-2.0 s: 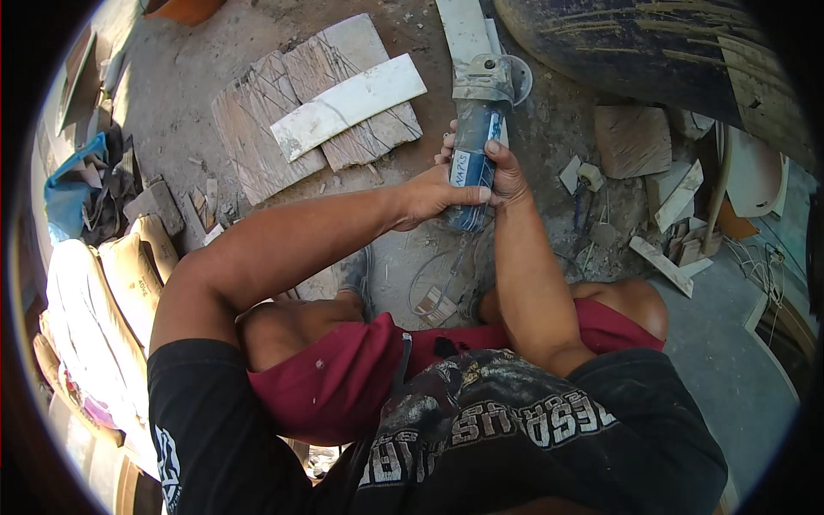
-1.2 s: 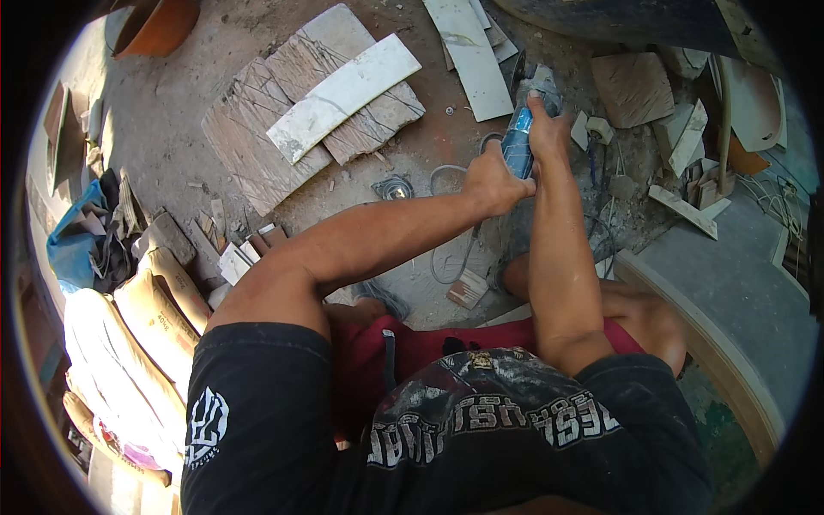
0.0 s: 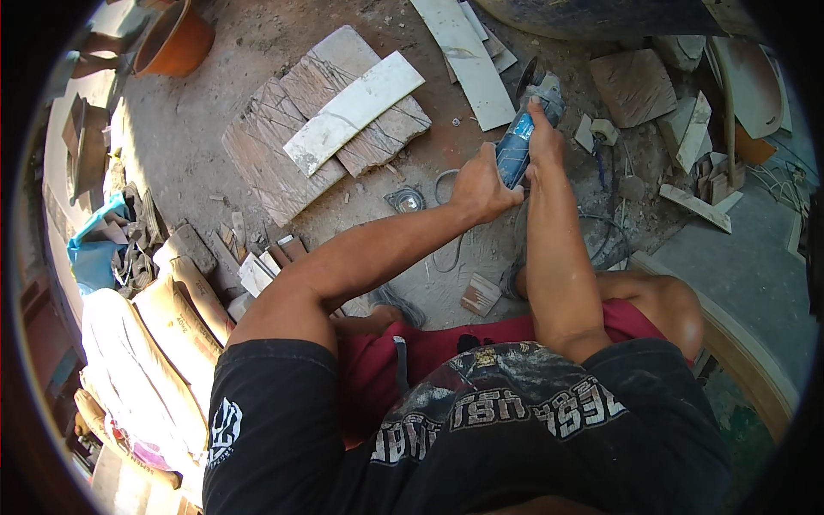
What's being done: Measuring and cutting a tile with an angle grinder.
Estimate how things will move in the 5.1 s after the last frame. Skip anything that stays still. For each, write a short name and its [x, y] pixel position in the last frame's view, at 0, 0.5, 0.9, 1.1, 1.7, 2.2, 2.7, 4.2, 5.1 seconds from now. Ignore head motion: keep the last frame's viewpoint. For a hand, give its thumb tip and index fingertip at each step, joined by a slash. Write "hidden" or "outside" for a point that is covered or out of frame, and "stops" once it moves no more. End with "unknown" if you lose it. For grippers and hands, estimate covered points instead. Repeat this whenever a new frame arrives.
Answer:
blue and grey angle grinder: [525, 126] [501, 111] [434, 76] [398, 81] [380, 80] stops
left hand: [518, 191]/[491, 159] [506, 180]/[494, 148] [374, 134]/[349, 97] [360, 141]/[335, 98] [350, 138]/[331, 98] stops
right hand: [529, 99]/[524, 124] [497, 114]/[485, 115] [425, 106]/[457, 79] [398, 110]/[423, 85] [385, 99]/[398, 78] [391, 96]/[401, 77] stops

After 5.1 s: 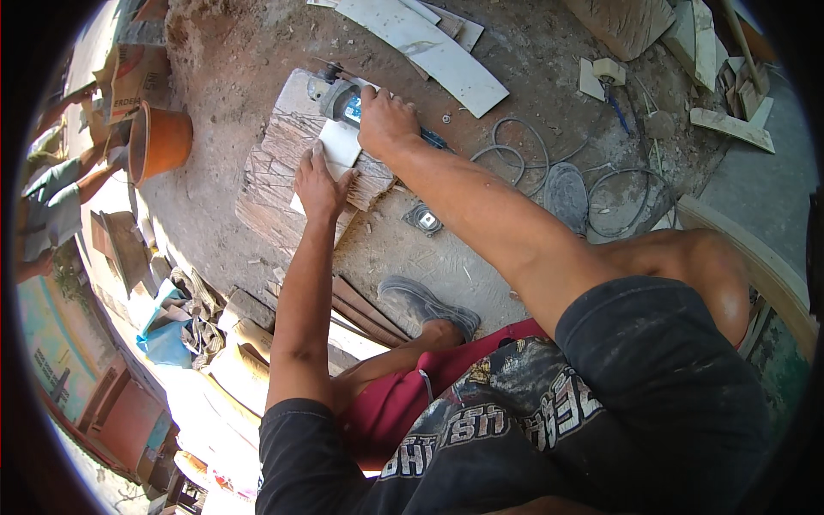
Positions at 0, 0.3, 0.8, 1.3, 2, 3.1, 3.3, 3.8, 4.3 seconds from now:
blue and grey angle grinder: [355, 108] [356, 109] [358, 110] [363, 113] [370, 116] [379, 119] [380, 121] stops
right hand: [371, 123]/[374, 97] [373, 123]/[376, 98] [376, 123]/[378, 100] [379, 124]/[382, 102] [385, 128]/[388, 105] [395, 134]/[398, 110] [396, 134]/[399, 111] [400, 137]/[402, 114] [401, 140]/[405, 114]

